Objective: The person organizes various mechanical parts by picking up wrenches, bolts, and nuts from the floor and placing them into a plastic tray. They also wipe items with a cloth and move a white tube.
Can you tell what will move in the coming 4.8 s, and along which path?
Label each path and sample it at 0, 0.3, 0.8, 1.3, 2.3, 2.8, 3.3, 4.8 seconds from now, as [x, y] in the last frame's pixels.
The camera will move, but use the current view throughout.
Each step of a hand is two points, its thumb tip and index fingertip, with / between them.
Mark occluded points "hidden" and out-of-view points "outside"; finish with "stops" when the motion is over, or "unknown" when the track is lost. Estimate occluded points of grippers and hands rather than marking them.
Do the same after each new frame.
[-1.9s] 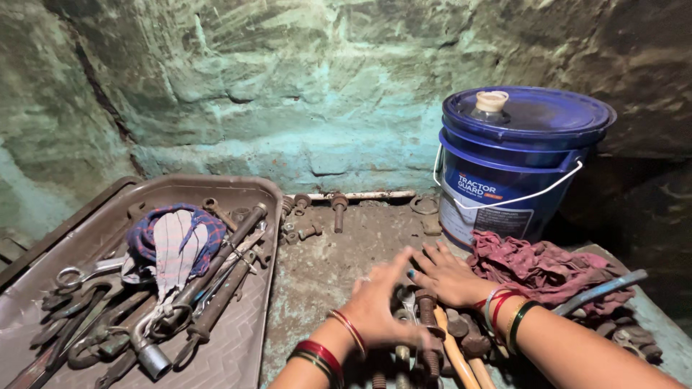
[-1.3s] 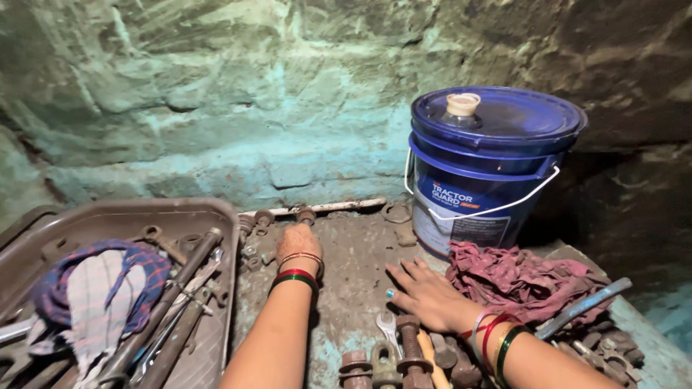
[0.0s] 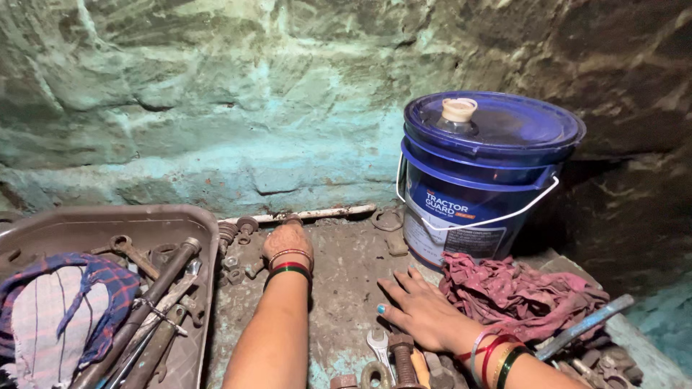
long rusty bolt with nut and washer: [292, 221] [293, 221] [297, 218] [304, 220] outside outside outside hidden
left hand: [295, 232]/[294, 233] [293, 234]/[294, 232] [295, 222]/[293, 228] [307, 211]/[294, 232] outside outside/[356, 386] [297, 368]/[276, 355] [247, 344]/[230, 343]
right hand: [386, 311]/[385, 281] [385, 311]/[384, 281] [385, 309]/[386, 280] [385, 310]/[386, 280] [383, 306]/[376, 279] [372, 356]/[355, 343] [372, 363]/[352, 338] outside

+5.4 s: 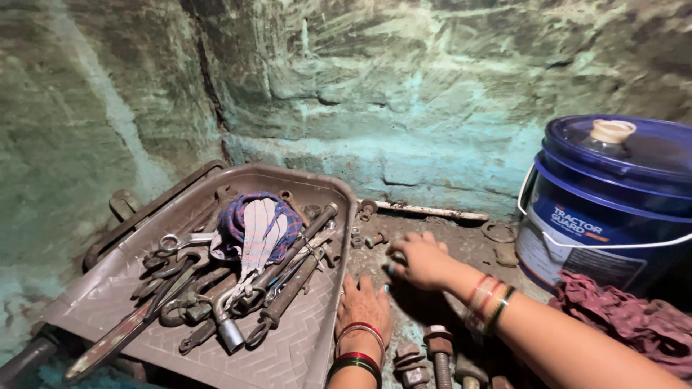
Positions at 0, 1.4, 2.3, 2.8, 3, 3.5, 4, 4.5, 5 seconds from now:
short hex bolt: [376, 240] [391, 294] [410, 340] [421, 367] stops
bunch of hex nuts: [357, 237] [357, 237] [357, 237] [357, 237] [357, 232] [361, 235] [367, 236] [373, 237] [379, 237]
right hand: [394, 270]/[390, 253] [417, 298]/[398, 294] [440, 361]/[427, 361] [380, 257]/[371, 240] [366, 239]/[359, 231] [362, 242]/[372, 238] [351, 251]/[350, 234] [351, 229]/[354, 230] [378, 212]/[375, 218]

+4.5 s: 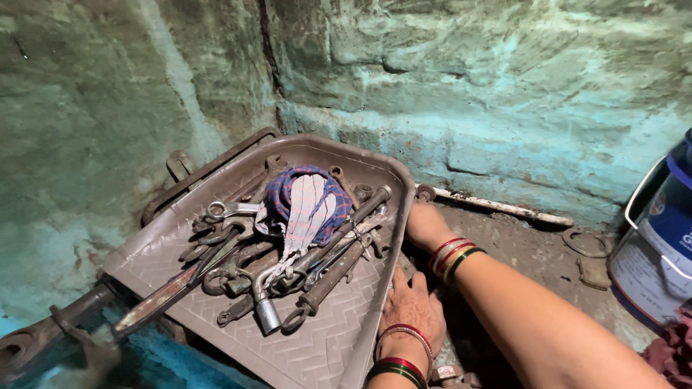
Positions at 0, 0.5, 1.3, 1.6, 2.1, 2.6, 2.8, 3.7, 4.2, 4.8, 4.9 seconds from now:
bunch of hex nuts: [428, 229] [435, 231] [415, 260] [426, 263] outside outside outside outside outside stops
left hand: [434, 296]/[418, 283] [439, 295]/[419, 283] [436, 294]/[418, 284] [432, 294]/[417, 284] [436, 295]/[421, 283] [436, 297]/[421, 283] [437, 297]/[420, 282] [438, 295]/[421, 283] [435, 292]/[419, 280] [450, 278]/[430, 266] [455, 273]/[438, 260]
right hand: [403, 217]/[406, 218] [437, 202]/[433, 208] [421, 270]/[410, 251] [433, 274]/[422, 256] outside outside/[502, 383] outside/[501, 376] outside/[507, 361] [493, 307]/[484, 269] [482, 296]/[478, 243] [482, 295]/[480, 246]

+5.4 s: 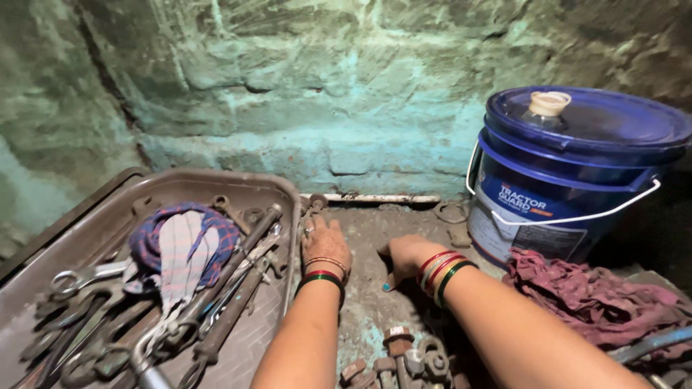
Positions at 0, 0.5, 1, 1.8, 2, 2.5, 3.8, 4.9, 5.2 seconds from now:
small rusty bolt with round washer: [317, 203] [324, 202] [340, 203] [347, 209] hidden hidden hidden hidden hidden
left hand: [338, 236]/[333, 227] [344, 221]/[333, 211] [341, 214]/[341, 210] [344, 216]/[342, 204] [346, 217]/[342, 211] [343, 265]/[341, 252] [396, 270]/[372, 253] [325, 221]/[325, 225] [345, 228]/[343, 227]

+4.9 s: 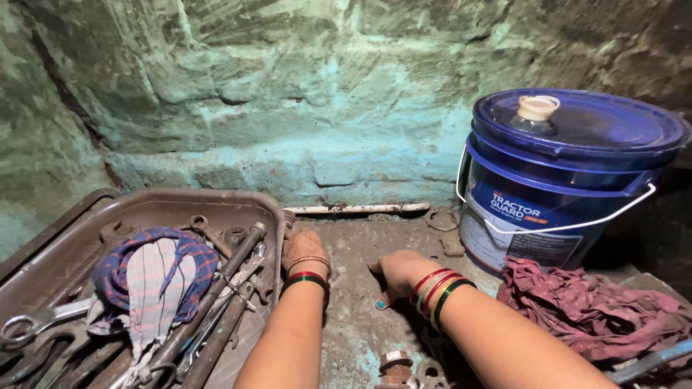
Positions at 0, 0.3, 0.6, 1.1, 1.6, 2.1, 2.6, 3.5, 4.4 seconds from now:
long thin bolt: hidden hidden [363, 296] [374, 351] [367, 365] [363, 356] stops
bolt with stack of washers: [289, 218] [289, 218] [289, 218] [289, 218] [289, 218] [289, 218] [288, 213] hidden [349, 290]
left hand: [307, 234]/[308, 238] [329, 240]/[327, 239] [362, 265]/[369, 261] [381, 315]/[378, 317] [367, 326]/[348, 318] [337, 248]/[329, 237] [306, 220]/[290, 204] [340, 252]/[335, 231] [329, 283]/[334, 270]
right hand: [383, 308]/[372, 265] [384, 309]/[373, 264] [385, 307]/[378, 269] [391, 300]/[387, 282] [387, 309]/[374, 268] [385, 309]/[375, 267] [383, 308]/[373, 264] [385, 311]/[372, 265] [367, 309]/[358, 269]

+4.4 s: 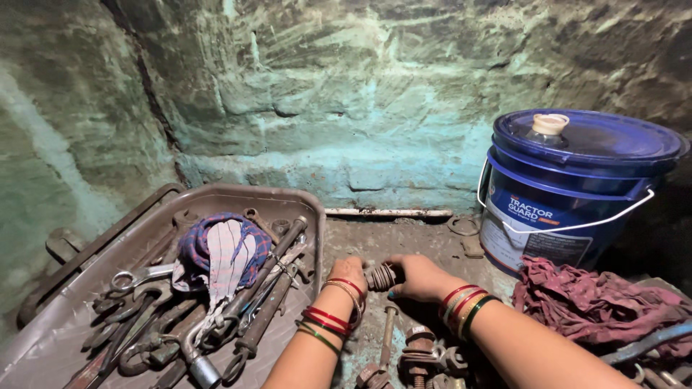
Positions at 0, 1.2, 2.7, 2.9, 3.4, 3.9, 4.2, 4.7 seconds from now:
bolt with stack of washers: [378, 277] [412, 291] [413, 289] [412, 290] [415, 286] [400, 319] [389, 347] [391, 339]
left hand: [359, 274]/[364, 264] [389, 288]/[399, 270] [400, 274]/[386, 287] [398, 286]/[394, 260] [401, 276]/[398, 278] [356, 229]/[376, 246] [353, 227]/[375, 246] [376, 254]/[373, 259]
right hand: [393, 295]/[386, 262] [424, 313]/[407, 284] [417, 306]/[413, 274] [415, 308]/[409, 277] [418, 306]/[407, 278] [415, 334]/[384, 310] [419, 328]/[373, 337] [424, 329]/[373, 318]

